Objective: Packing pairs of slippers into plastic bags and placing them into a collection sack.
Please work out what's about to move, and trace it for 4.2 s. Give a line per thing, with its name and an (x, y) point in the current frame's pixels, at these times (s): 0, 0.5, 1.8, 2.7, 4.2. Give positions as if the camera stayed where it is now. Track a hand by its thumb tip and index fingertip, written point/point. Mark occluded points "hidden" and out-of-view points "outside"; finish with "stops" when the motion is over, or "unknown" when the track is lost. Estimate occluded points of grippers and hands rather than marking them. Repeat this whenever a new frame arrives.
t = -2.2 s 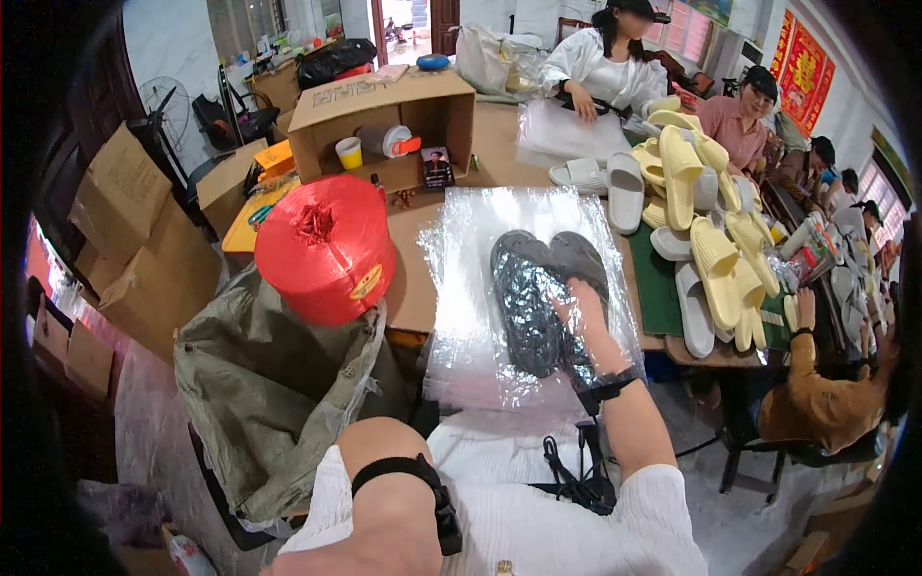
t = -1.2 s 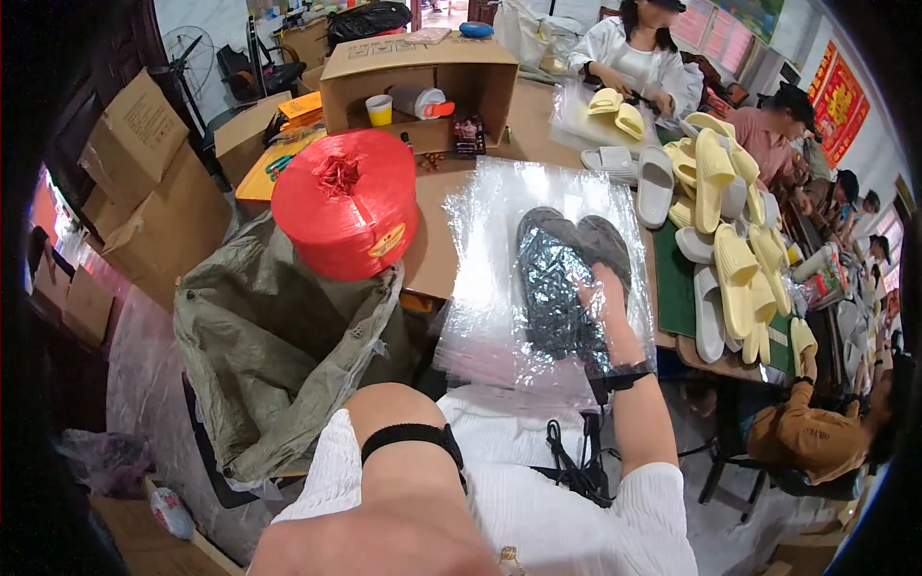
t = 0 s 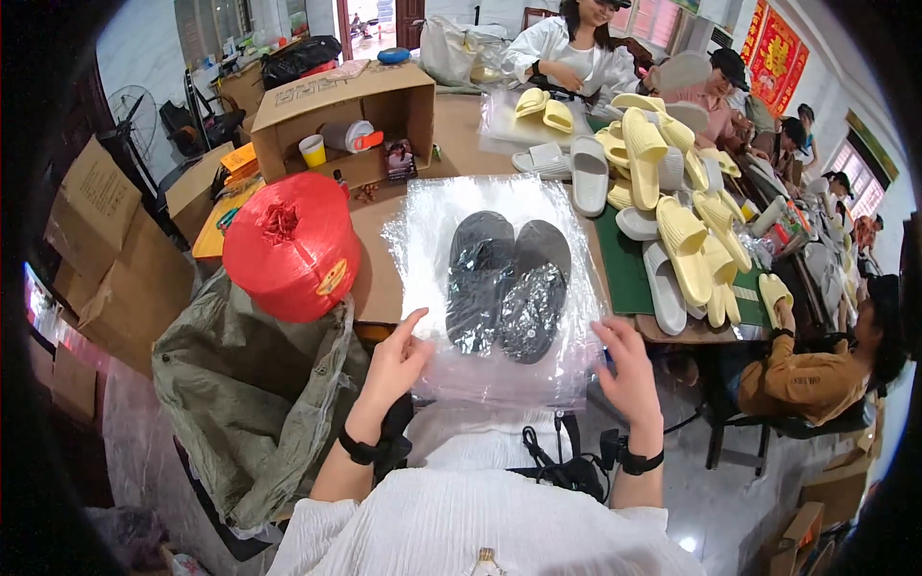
clear plastic bag: (501, 295) (501, 293) (503, 279) (524, 281) hidden
left hand: (424, 346)/(423, 310) (423, 361)/(435, 347) (443, 345)/(430, 351) (478, 319)/(485, 309) (330, 331)/(305, 298)
right hand: (606, 363)/(603, 325) (594, 367)/(593, 361) (537, 345)/(549, 331) (558, 338)/(587, 302) (544, 342)/(551, 325)

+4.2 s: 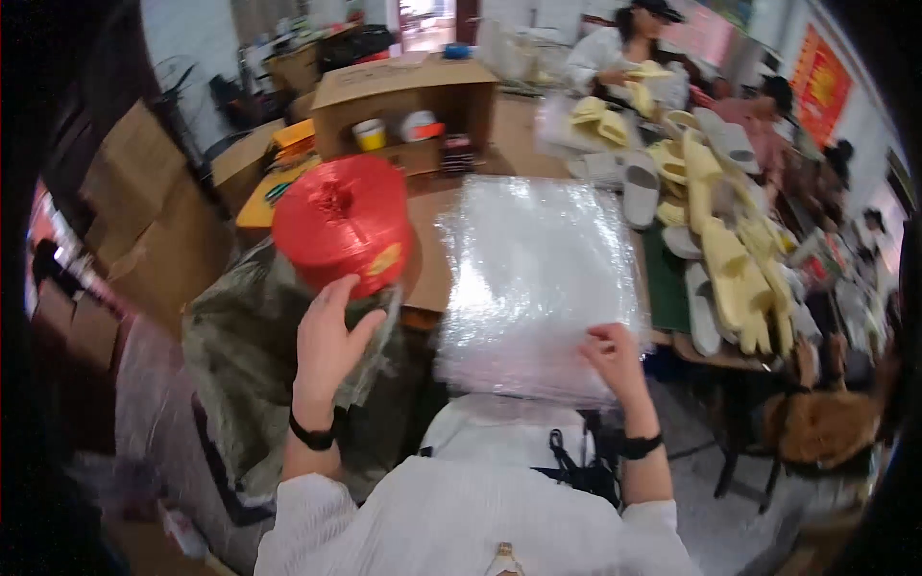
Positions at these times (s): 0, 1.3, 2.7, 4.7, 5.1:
pair of yellow slippers: (732, 271) (727, 215) (490, 279) (667, 360) (670, 365)
left hand: (379, 314)/(358, 279) (528, 346)/(534, 314) (538, 345)/(541, 313) (534, 347)/(544, 314) (534, 326)/(547, 313)
right hand: (584, 349)/(593, 334) (725, 275)/(744, 256) (482, 277)/(504, 266) (679, 361)/(681, 352) (679, 365)/(681, 357)

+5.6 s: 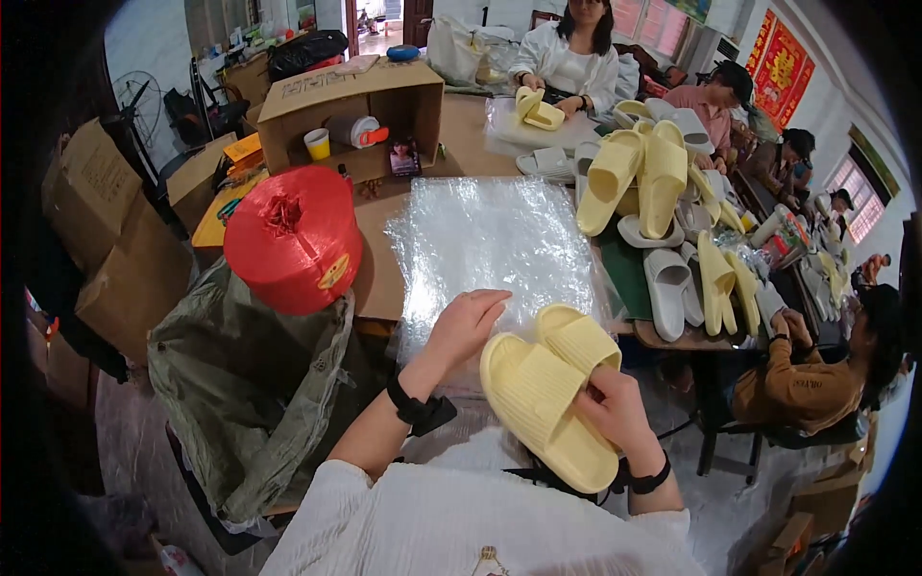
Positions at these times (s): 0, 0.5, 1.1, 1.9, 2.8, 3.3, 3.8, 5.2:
pair of yellow slippers: (553, 390) (531, 316) (510, 263) (511, 266) (511, 266) (511, 266) (510, 259) (545, 239)
clear plastic bag: (501, 276) (504, 278) (496, 279) (504, 286) (507, 275) (503, 269) (504, 259) (544, 234)
left hand: (501, 306)/(508, 297) (539, 343)/(551, 321) (477, 354)/(480, 310) (427, 344)/(432, 311) (452, 322)/(444, 331) (468, 321)/(474, 298) (498, 336)/(498, 296) (506, 302)/(489, 270)
right hand: (580, 391)/(589, 387) (539, 326)/(550, 321) (511, 294)/(526, 260) (576, 372)/(564, 359) (605, 306)/(604, 314) (585, 304)/(591, 310) (548, 318)/(550, 300) (550, 310)/(589, 269)

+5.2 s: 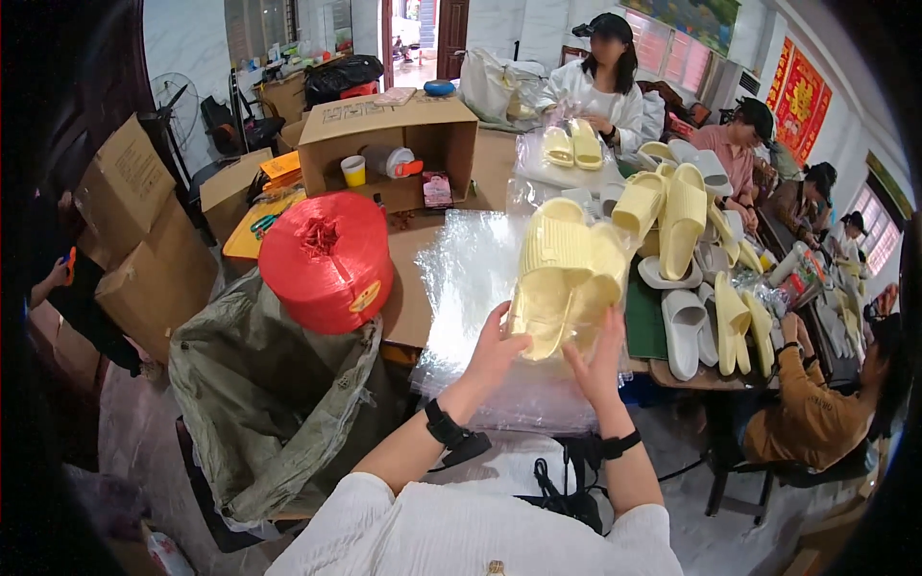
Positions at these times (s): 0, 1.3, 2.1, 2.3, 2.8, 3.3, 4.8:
pair of yellow slippers: (568, 278) (304, 207) (246, 344) (291, 404) hidden hidden hidden
clear plastic bag: (568, 274) (307, 205) (247, 344) (292, 404) hidden hidden hidden
pair of yellow slippers: (661, 216) (661, 216) (661, 216) (661, 216) (661, 216) (662, 217) (542, 294)
left hand: (527, 336)/(513, 306) (306, 311)/(278, 293) (273, 386)/(273, 383) (304, 437)/(296, 437) (387, 329)/(376, 311) (505, 379)/(508, 344) (508, 381)/(510, 342)
right hand: (569, 346)/(609, 308) (573, 368)/(588, 341) (574, 369)/(582, 350) (573, 368)/(580, 348) (560, 366)/(571, 350) (641, 250)/(660, 233) (548, 309)/(572, 285)

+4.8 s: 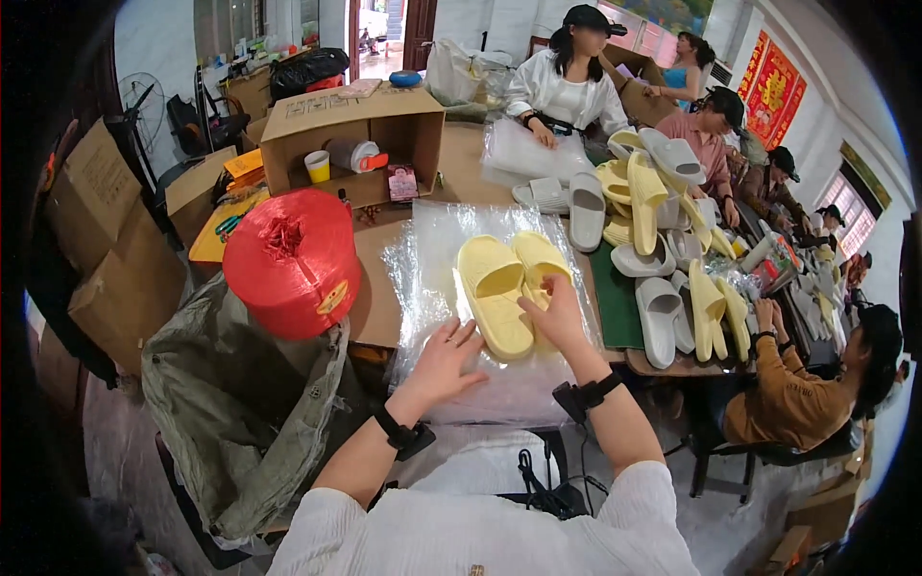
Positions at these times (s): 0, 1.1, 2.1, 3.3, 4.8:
pair of yellow slippers: (514, 288) (629, 379) (618, 414) (570, 389) (491, 301)
left hand: (484, 377)/(483, 337) (512, 364)/(499, 304) (491, 332)/(489, 334) (529, 366)/(545, 342) (440, 371)/(425, 377)
right hand: (521, 302)/(545, 277) (641, 385)/(643, 391) (632, 416)/(630, 401) (566, 391)/(578, 393) (582, 360)/(577, 371)

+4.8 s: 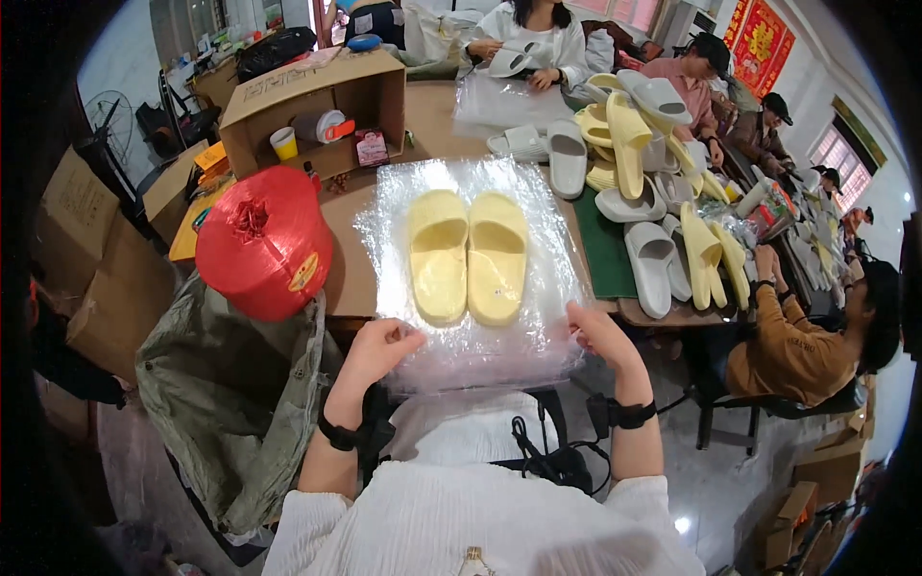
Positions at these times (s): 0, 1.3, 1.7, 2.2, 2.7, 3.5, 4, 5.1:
pair of yellow slippers: (467, 256) (478, 270) (472, 259) (407, 235) (182, 360) hidden hidden hidden
clear plastic bag: (473, 271) (478, 270) (473, 259) (408, 234) (182, 360) hidden hidden hidden
yellow slipper: (628, 141) (628, 141) (628, 141) (628, 141) (628, 141) (628, 141) (624, 130) (568, 232)
left hand: (420, 335)/(406, 343) (426, 326)/(419, 313) (452, 333)/(452, 318) (394, 348)/(376, 311) (181, 403)/(165, 390) (437, 353)/(439, 318) (457, 348)/(455, 316) (461, 347)/(459, 316)
right hand: (569, 312)/(565, 324) (536, 319)/(546, 294) (536, 334)/(539, 296) (495, 383)/(497, 327) (530, 345)/(531, 325) (600, 251)/(600, 244) (590, 170)/(609, 154) (541, 251)/(546, 222)

